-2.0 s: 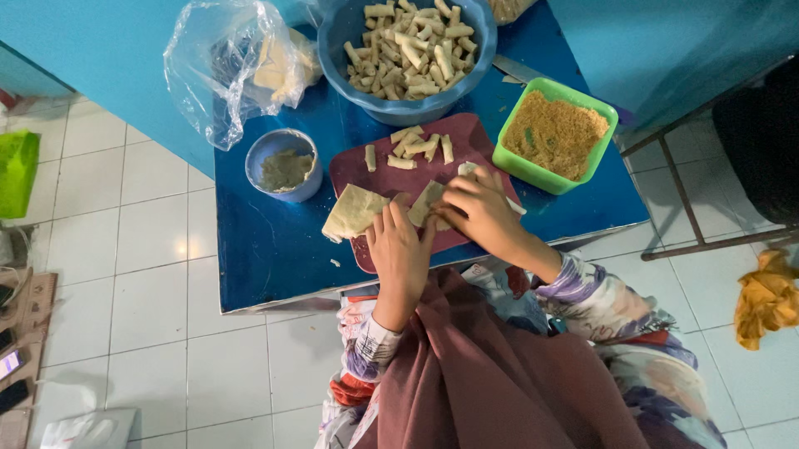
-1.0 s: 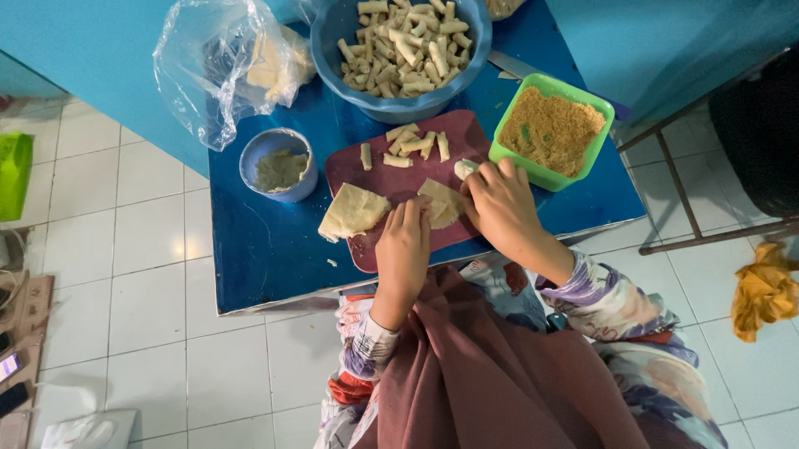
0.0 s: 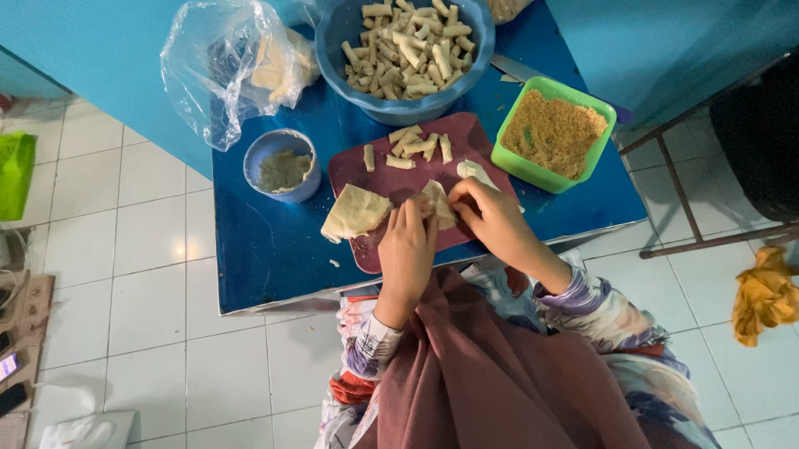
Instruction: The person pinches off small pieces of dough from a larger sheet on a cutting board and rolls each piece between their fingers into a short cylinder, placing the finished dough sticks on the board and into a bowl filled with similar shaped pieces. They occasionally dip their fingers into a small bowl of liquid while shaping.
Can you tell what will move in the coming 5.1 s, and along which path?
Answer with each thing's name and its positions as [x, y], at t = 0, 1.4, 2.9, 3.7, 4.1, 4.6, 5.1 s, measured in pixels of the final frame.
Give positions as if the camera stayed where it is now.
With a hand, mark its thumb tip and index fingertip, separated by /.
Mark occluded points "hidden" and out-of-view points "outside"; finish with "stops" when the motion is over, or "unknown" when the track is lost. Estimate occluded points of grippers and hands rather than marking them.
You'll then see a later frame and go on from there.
thin dough wrapper piece: [437, 203] [432, 195] [432, 187] [421, 175] [394, 159] [396, 160] hidden
left hand: [435, 215]/[425, 202] [430, 211]/[426, 204] [422, 207]/[429, 184] [378, 218]/[367, 200] [369, 212]/[366, 208] [364, 213]/[362, 211] [374, 203]/[366, 204]
right hand: [455, 206]/[455, 198] [445, 208]/[442, 203] [445, 203]/[438, 186] [436, 179]/[431, 166] [397, 166]/[400, 158] [393, 203]/[387, 195] [375, 195]/[372, 187]

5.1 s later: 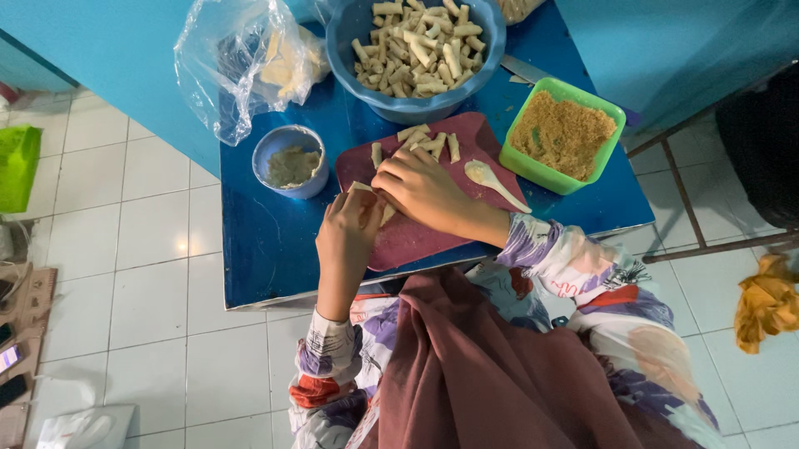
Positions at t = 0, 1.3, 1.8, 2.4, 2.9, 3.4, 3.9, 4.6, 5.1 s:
thin dough wrapper piece: [363, 191] [321, 200] [440, 199] [437, 205] [437, 204] [448, 205] stops
white plastic spoon: [491, 181] [491, 181] [481, 179] [457, 178] [456, 181] [486, 167] [481, 183] stops
left hand: [380, 202]/[372, 203] [300, 199]/[301, 195] [461, 220]/[461, 206] [435, 230]/[436, 208] [436, 231]/[435, 208] [439, 230]/[440, 210] [419, 217]/[408, 210] stops
right hand: [381, 194]/[379, 186] [408, 215]/[392, 200] [491, 193]/[487, 170] [468, 198]/[451, 176] [470, 201]/[450, 181] [502, 192]/[495, 179] [519, 163]/[518, 152] [525, 152]/[524, 144] [481, 164]/[485, 164]

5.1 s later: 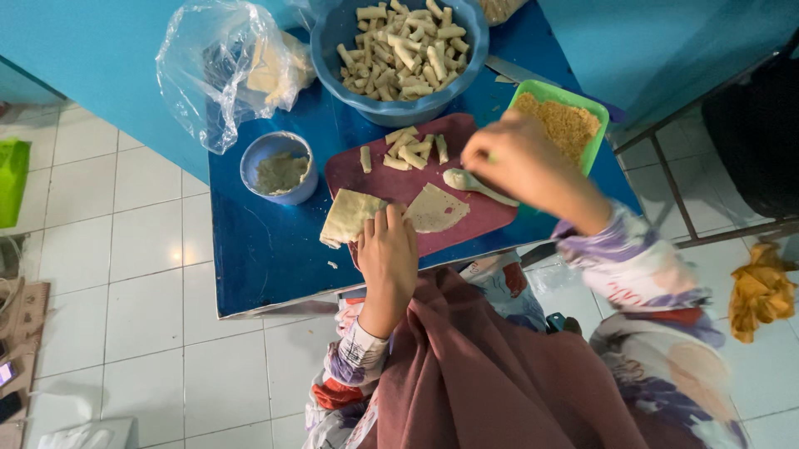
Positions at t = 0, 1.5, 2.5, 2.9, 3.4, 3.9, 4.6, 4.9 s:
left hand: [406, 221]/[402, 210] [428, 224]/[431, 213] [432, 223]/[422, 210] [434, 232]/[425, 215] [424, 213]/[421, 210] [426, 227]/[428, 215] [425, 215]/[424, 206] [423, 214]/[426, 203]
right hand: [470, 164]/[474, 164] [466, 209]/[473, 202] [446, 221]/[445, 204] [451, 232]/[441, 218] [443, 219]/[442, 209] [442, 226]/[440, 211] [445, 220]/[440, 207] [446, 208]/[441, 196]

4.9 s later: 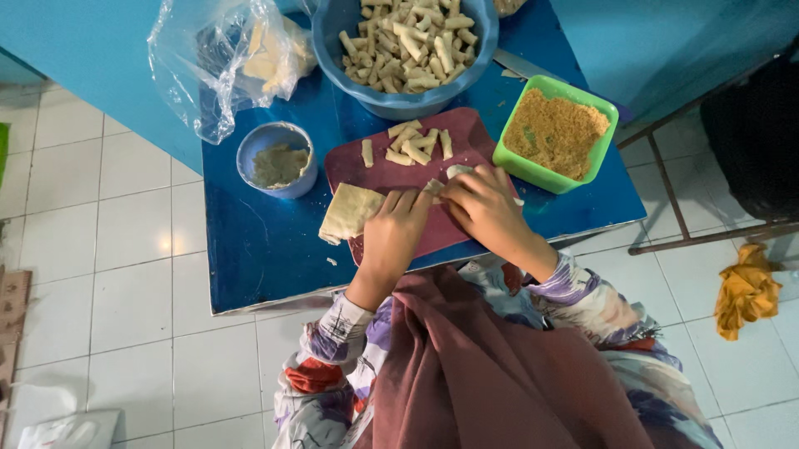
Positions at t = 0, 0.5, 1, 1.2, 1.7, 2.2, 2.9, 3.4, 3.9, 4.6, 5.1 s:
thin dough wrapper piece: [433, 191] [434, 188] [426, 181] [424, 177] [423, 154] [421, 128] stops
thin dough wrapper piece: hidden hidden hidden hidden hidden [368, 202] [261, 209] [428, 198] [440, 208] stops
left hand: [424, 210]/[427, 199] [423, 205]/[424, 195] [408, 196]/[408, 168] [367, 210]/[366, 189] [384, 199]/[369, 192] [366, 195]/[357, 200] [239, 202]/[230, 199] [452, 196]/[440, 197] [434, 230]/[430, 212] stops
right hand: [447, 205]/[442, 192] [446, 202]/[443, 188] [445, 197]/[435, 176] [434, 188]/[431, 171] [431, 151]/[420, 128] [397, 212]/[381, 194] [392, 219]/[373, 201] [485, 190]/[479, 166] [471, 197]/[452, 187] [469, 193]/[448, 177] [477, 185]/[457, 164]

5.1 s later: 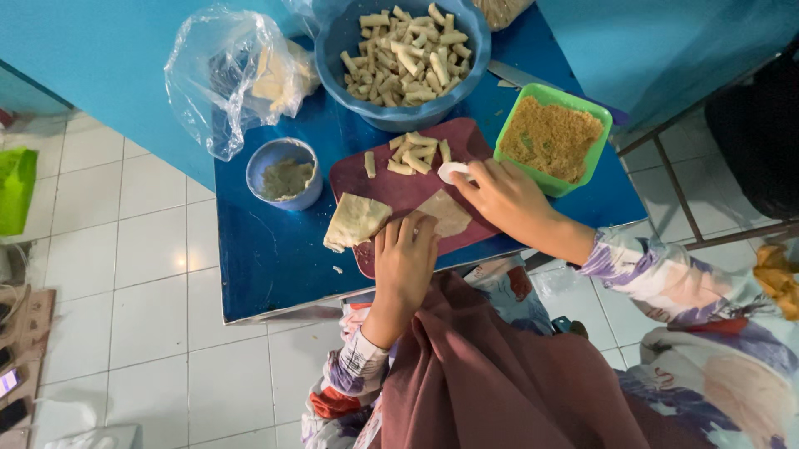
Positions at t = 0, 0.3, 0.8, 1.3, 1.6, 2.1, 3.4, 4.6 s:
thin dough wrapper piece: [443, 213] [444, 216] [439, 217] [439, 217] [439, 217] [428, 221] [438, 216] [435, 218]
white plastic spoon: [457, 172] [475, 171] [484, 179] stops
left hand: [434, 236]/[432, 219] [429, 234]/[426, 220] [416, 224]/[408, 220] [412, 223]/[405, 214] [416, 224]/[409, 213] [420, 233]/[409, 218] [433, 231]/[433, 221] [436, 246]/[432, 235]
right hand: [479, 192]/[458, 172] [491, 195]/[484, 185] [502, 150]/[508, 138] [500, 145]/[499, 135] [510, 129]/[515, 123] [431, 228]/[433, 217] [456, 216]/[460, 205] [457, 242]/[442, 226]

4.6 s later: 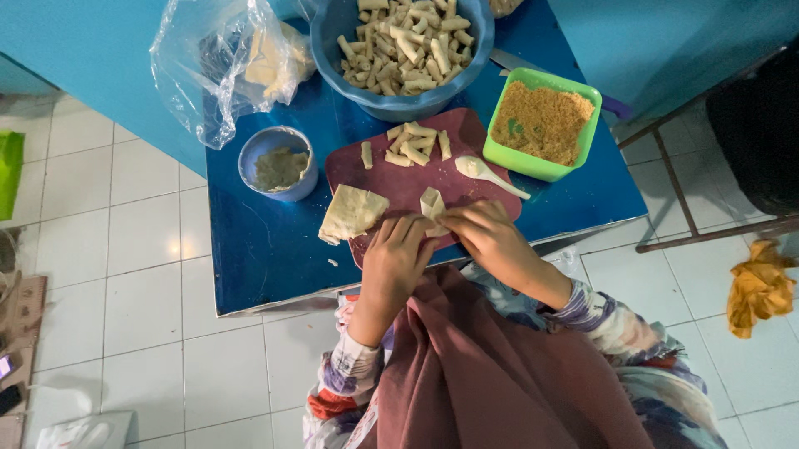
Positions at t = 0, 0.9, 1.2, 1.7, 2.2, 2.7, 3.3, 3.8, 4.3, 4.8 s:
thin dough wrapper piece: [433, 211] [432, 203] [431, 200] [429, 196] [428, 193] [423, 188] [459, 132] stops
left hand: [434, 239]/[430, 228] [422, 226]/[425, 219] [429, 218]/[424, 215] [422, 215]/[422, 192] [416, 216]/[422, 188] [370, 210]/[369, 185] [365, 210]/[362, 209] [360, 211]/[356, 210] [348, 203]/[342, 202] [347, 205]/[336, 189]
right hand: [455, 235]/[440, 219] [447, 224]/[441, 211] [445, 224]/[441, 209] [445, 220]/[438, 205] [444, 206]/[433, 190] [440, 199]/[429, 176] [417, 199]/[401, 187] [399, 218]/[380, 201] [396, 220]/[373, 205] [391, 225]/[363, 206]

